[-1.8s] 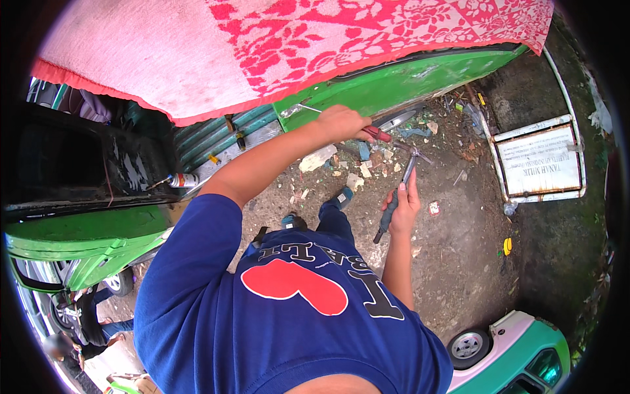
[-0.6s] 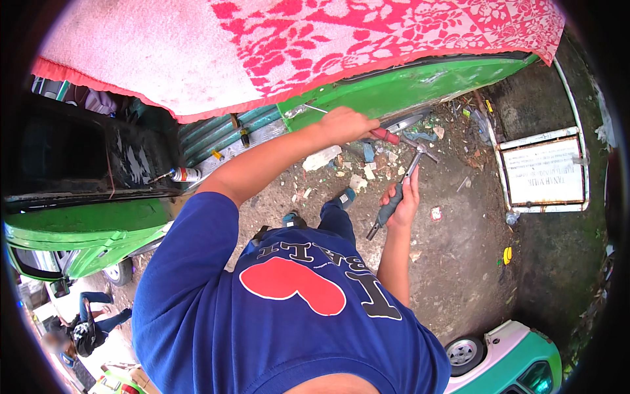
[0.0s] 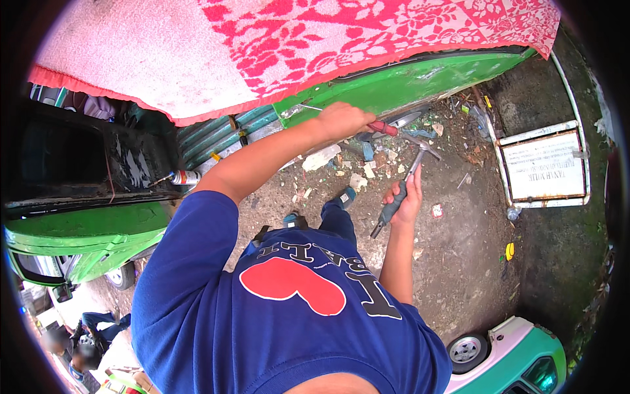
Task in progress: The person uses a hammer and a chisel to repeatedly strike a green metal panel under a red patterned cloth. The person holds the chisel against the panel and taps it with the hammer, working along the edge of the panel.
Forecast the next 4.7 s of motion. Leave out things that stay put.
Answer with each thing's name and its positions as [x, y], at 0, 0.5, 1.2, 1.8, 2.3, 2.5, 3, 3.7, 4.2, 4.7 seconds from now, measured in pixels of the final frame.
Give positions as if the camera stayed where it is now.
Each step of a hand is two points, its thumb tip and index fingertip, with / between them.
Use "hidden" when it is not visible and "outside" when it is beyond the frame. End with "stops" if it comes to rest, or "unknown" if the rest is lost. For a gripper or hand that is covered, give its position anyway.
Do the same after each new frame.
metal hammer with gray grip: [406, 182] [412, 182] [412, 186] [409, 189] [407, 191] [407, 190] [396, 191] [408, 189] stops

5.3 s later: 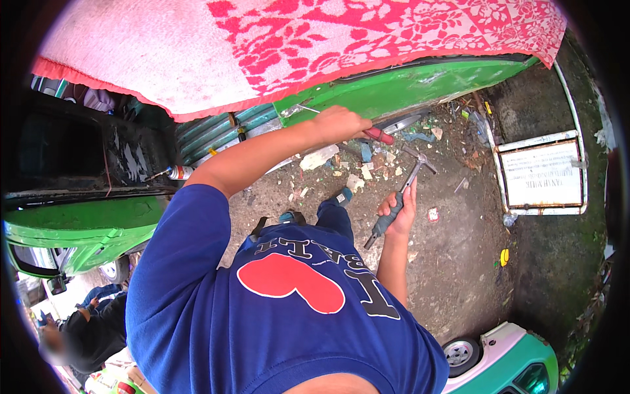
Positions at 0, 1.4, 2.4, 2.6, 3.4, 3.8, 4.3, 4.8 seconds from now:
red-handled chisel: [374, 133] [365, 147] [320, 160] [324, 161] [326, 143] [325, 146] [327, 147] [331, 139]
metal hammer with gray grip: [403, 192] [404, 193] [400, 202] [399, 203] [381, 217] [381, 215] [380, 215] [369, 206]
left hand: [366, 139]/[362, 131] [356, 151]/[352, 141] [334, 146]/[312, 148] [336, 143]/[315, 147] [339, 127]/[318, 134] [338, 128]/[318, 135] [339, 129]/[319, 136] [342, 124]/[324, 131]
right hand: [411, 190]/[415, 176] [413, 191]/[418, 176] [408, 199]/[413, 178] [401, 202]/[408, 179] [376, 225]/[391, 198] [373, 223]/[389, 195] [374, 222]/[389, 194] [363, 213]/[374, 188]

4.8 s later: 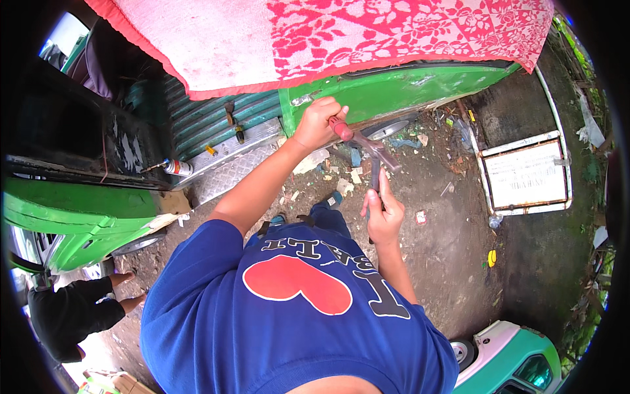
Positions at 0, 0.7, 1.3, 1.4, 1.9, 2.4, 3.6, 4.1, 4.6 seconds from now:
red-handled chisel: [338, 125] [335, 129] [337, 125] [335, 128] [328, 134] [321, 139] [326, 131] [306, 138] [281, 103]
left hand: [347, 112]/[331, 118] [345, 113]/[328, 119] [347, 111]/[330, 117] [345, 112]/[328, 119] [338, 116]/[320, 123] [332, 118]/[316, 125] [337, 116]/[319, 124] [320, 119]/[305, 127] [296, 106]/[279, 109]
right hand: [369, 190]/[378, 166] [372, 194]/[384, 168] [377, 194]/[393, 168] [377, 196]/[393, 170] [368, 197]/[379, 172] [359, 196]/[368, 172] [361, 198]/[371, 172] [364, 198]/[375, 172] [368, 199]/[379, 174]

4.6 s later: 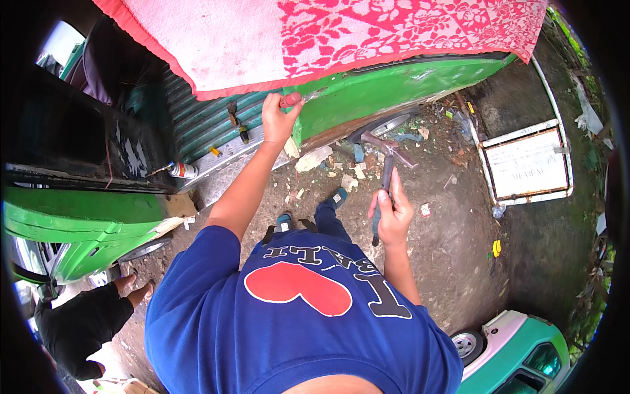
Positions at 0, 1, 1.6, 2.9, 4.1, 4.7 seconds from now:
red-handled chisel: [288, 100] [295, 102] [368, 122] [380, 81] [370, 65] [371, 83]
metal hammer with gray grip: [385, 186] [386, 151] [418, 141] [427, 137] [457, 99] [451, 102]
left hand: [303, 104]/[286, 107] [298, 99]/[289, 104] [372, 114]/[362, 114] [378, 82]/[371, 80] [372, 70]/[365, 69] [371, 85]/[364, 84]
right hand: [379, 192]/[389, 167] [383, 152]/[389, 129] [416, 142]/[417, 121] [426, 138]/[427, 119] [447, 104]/[449, 82] [447, 108]/[450, 86]

